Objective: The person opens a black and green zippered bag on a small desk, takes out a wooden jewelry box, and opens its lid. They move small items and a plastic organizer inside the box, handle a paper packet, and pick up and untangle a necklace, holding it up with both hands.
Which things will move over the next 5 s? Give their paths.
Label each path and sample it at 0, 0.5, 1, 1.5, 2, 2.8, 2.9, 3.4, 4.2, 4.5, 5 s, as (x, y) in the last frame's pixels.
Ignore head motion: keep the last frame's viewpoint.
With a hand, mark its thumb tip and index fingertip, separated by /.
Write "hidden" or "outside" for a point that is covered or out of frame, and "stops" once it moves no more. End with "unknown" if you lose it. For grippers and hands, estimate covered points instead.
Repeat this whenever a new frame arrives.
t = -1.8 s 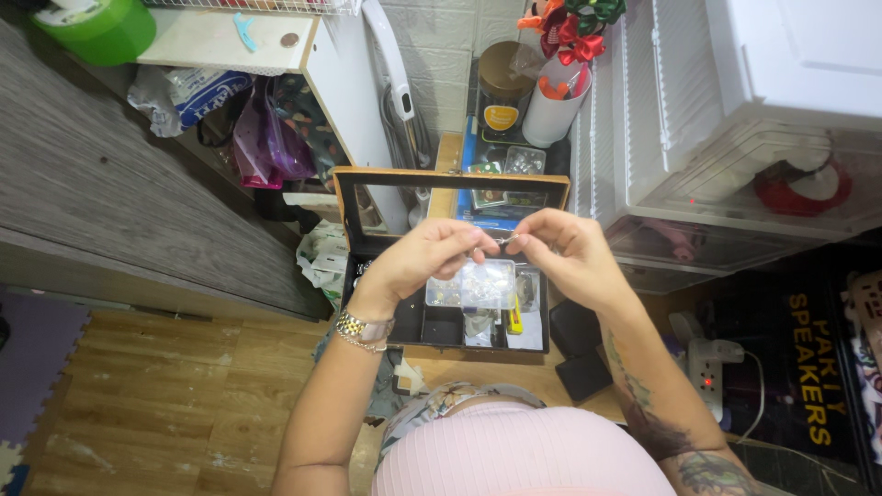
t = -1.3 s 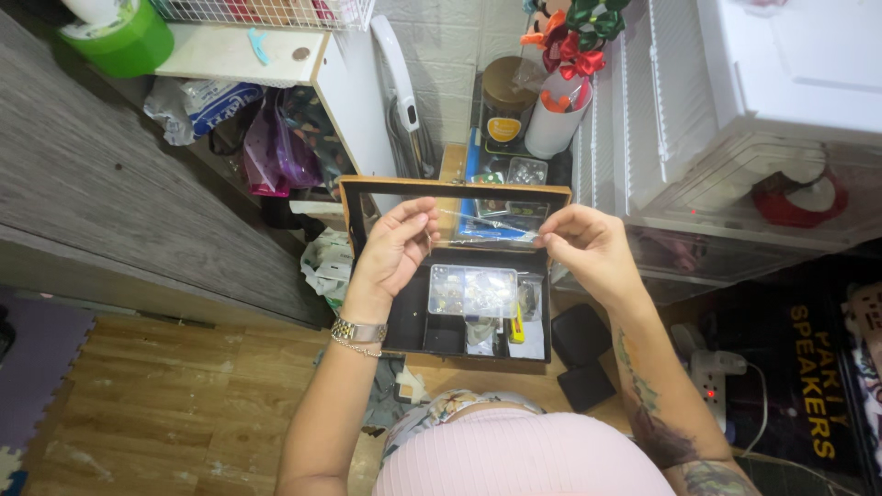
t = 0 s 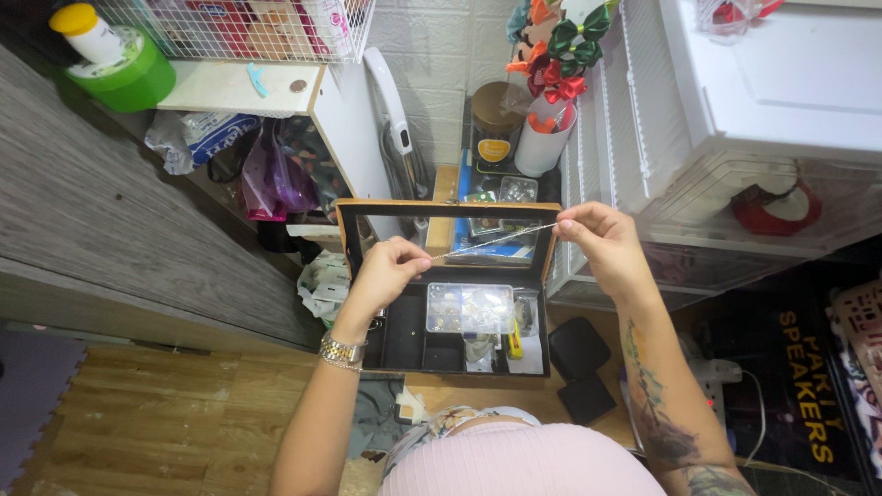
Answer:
thin silver chain necklace: (493, 242) (492, 235) (493, 235) (482, 234) (513, 247) (494, 251) (489, 253) (485, 255) (468, 267) (473, 256) (506, 263)
left hand: (426, 262)/(425, 261) (418, 248)/(418, 250) (408, 239)/(413, 236) (405, 220)/(411, 219) (471, 270)/(477, 274) (445, 256)/(448, 252) (441, 258)/(444, 245) (437, 273)/(439, 267) (466, 263)/(459, 262) (470, 249)/(467, 252) (475, 270)/(473, 272)
right hand: (564, 224)/(561, 221) (572, 222)/(567, 217) (572, 216)/(565, 216) (568, 224)/(561, 223) (592, 213)/(559, 203) (550, 232)/(546, 221) (552, 230)/(548, 220) (545, 238)/(543, 227) (499, 251)/(487, 251) (476, 248)/(458, 256) (523, 251)/(508, 259)

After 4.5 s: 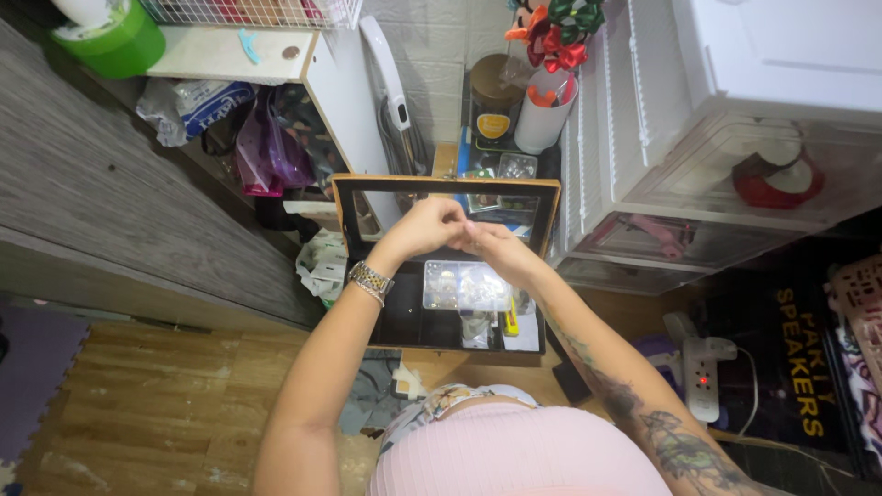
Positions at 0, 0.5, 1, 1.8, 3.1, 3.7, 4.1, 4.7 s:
thin silver chain necklace: (467, 234) (501, 241) (517, 241) (481, 218) (462, 249) (479, 250) (480, 236) (481, 238)
left hand: (463, 227)/(461, 231) (470, 249)/(468, 251) (479, 264)/(483, 263) (430, 224)/(430, 228) (455, 250)/(462, 232) (475, 247)/(476, 242) (474, 232)/(476, 228) (473, 236)/(474, 232)
right hand: (470, 227)/(452, 235) (516, 229)/(501, 237) (543, 216)/(533, 218) (550, 218)/(534, 204) (488, 247)/(477, 256) (485, 250)/(482, 268) (486, 235)/(482, 238) (486, 236)/(482, 244)

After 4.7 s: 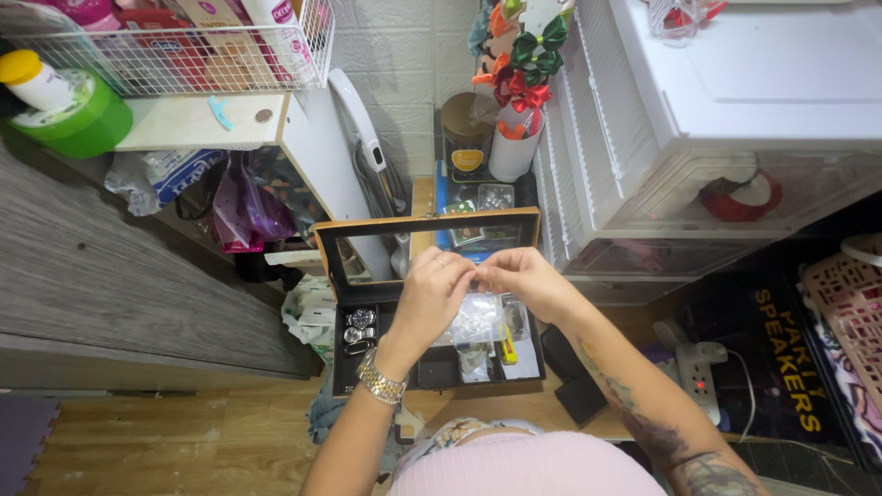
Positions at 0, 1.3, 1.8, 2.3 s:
left hand: (470, 275)/(471, 271) (468, 259)/(471, 245) (477, 269)/(480, 245) (482, 270)/(485, 249)
right hand: (482, 271)/(477, 278) (494, 260)/(484, 258) (491, 259)/(483, 260) (493, 263)/(487, 266)

